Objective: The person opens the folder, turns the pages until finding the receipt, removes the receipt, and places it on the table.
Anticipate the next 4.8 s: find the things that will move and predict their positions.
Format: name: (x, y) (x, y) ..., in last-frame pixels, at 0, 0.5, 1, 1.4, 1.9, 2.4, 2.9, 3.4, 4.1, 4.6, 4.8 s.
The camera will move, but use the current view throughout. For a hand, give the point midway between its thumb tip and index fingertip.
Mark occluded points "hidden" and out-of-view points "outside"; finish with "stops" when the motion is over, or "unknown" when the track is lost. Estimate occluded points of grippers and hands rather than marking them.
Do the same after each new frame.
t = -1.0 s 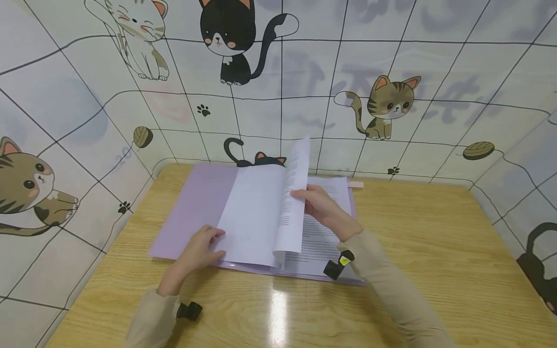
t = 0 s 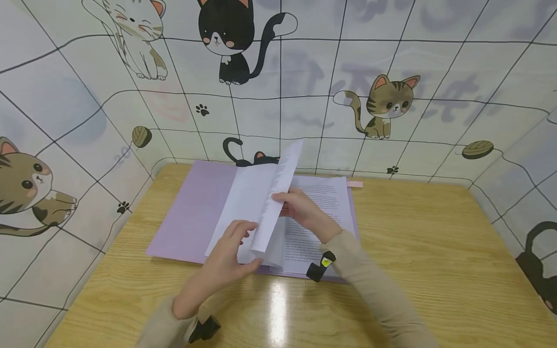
white page with small print: (276, 205) (270, 207) (264, 210) (258, 211) (252, 213) stops
white page with small print: (309, 237) (309, 237) (309, 237) (309, 237) (309, 237) (309, 237) (309, 237) (309, 237) (309, 237) (313, 222) (313, 222)
left hand: (262, 244) (254, 238) (242, 233) (229, 230) (219, 231) (219, 239) (218, 244) stops
right hand: (275, 193) (266, 198) (265, 198) (275, 201) (291, 200) (307, 197) (323, 192) (340, 181) (352, 175) stops

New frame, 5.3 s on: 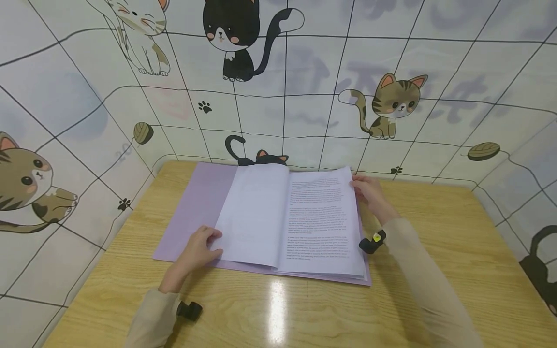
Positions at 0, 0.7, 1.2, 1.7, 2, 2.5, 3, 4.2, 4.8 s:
white page with small print: (321, 220) (321, 217) (319, 214) (317, 211) (315, 209) (311, 207) (306, 205) (287, 207) (281, 208)
left hand: (224, 245) (224, 244) (224, 244) (224, 244) (224, 244) (224, 244) (224, 243) (271, 242) (277, 239)
right hand: (355, 179) (345, 183) (340, 184) (334, 188) (328, 191) (316, 193) (306, 191) (284, 194) (277, 194)

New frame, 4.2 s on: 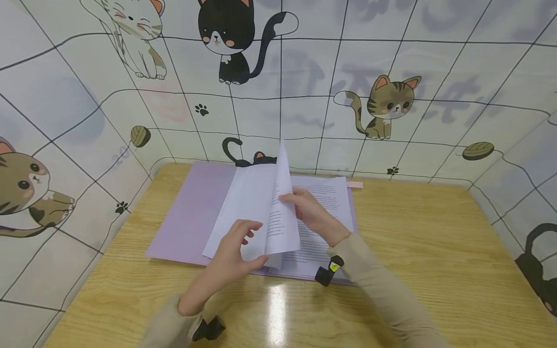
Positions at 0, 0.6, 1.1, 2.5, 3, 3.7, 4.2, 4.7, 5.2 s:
white page with small print: (283, 208) (276, 208) (270, 211) (254, 211) (253, 211) (250, 215) stops
left hand: (267, 243) (273, 240) (259, 233) (224, 231) (225, 238) (222, 245) stops
right hand: (281, 195) (274, 195) (271, 195) (308, 192) (322, 191) (336, 186) (339, 182) (348, 175) (352, 171)

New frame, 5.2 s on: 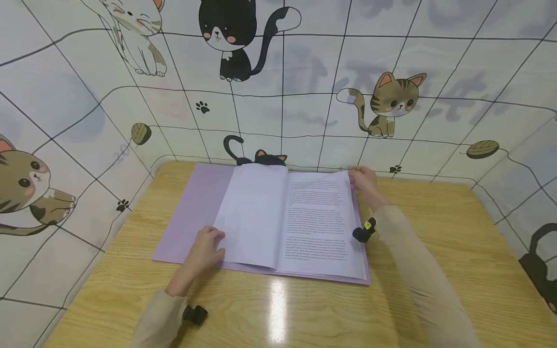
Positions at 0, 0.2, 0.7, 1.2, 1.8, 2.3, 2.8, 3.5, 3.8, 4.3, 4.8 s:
white page with small print: (320, 223) (320, 222) (320, 218) (320, 214) (318, 211) (314, 208) (307, 205) (295, 203) (288, 201) (282, 202) (276, 203)
left hand: (225, 245) (226, 244) (226, 244) (226, 244) (227, 243) (227, 243) (227, 243) (227, 243) (227, 243) (231, 239) (243, 229)
right hand: (354, 170) (354, 170) (352, 170) (348, 172) (337, 176) (327, 179) (316, 177) (298, 175) (292, 175) (285, 175) (279, 177)

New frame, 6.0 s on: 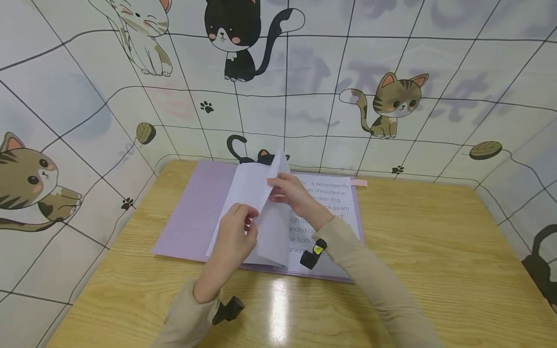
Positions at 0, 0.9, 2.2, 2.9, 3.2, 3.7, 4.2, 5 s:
white page with small print: (269, 208) (256, 208) (254, 214) (252, 210) stops
white page with large print: (307, 229) (307, 229) (307, 229) (307, 229) (307, 229) (307, 229) (313, 215) (308, 209)
left hand: (256, 221) (226, 222) (222, 234) (223, 238) (223, 239) (223, 238) (225, 239) (228, 241)
right hand: (270, 181) (286, 182) (341, 182) (357, 176) (358, 171) (355, 170) (354, 170) (351, 174)

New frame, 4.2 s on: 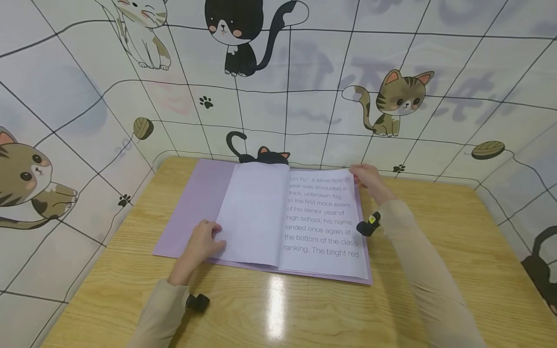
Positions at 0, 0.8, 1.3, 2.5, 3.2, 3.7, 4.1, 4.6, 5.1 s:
white page with large print: (322, 219) (322, 216) (320, 213) (314, 208) (309, 204) (300, 201) (292, 199) (282, 199) (276, 202)
left hand: (224, 238) (227, 239) (227, 239) (227, 240) (233, 238) (252, 236) (266, 237) (271, 238) (263, 231)
right hand: (355, 168) (353, 173) (345, 180) (326, 184) (313, 174) (303, 171) (295, 172) (284, 175) (275, 179)

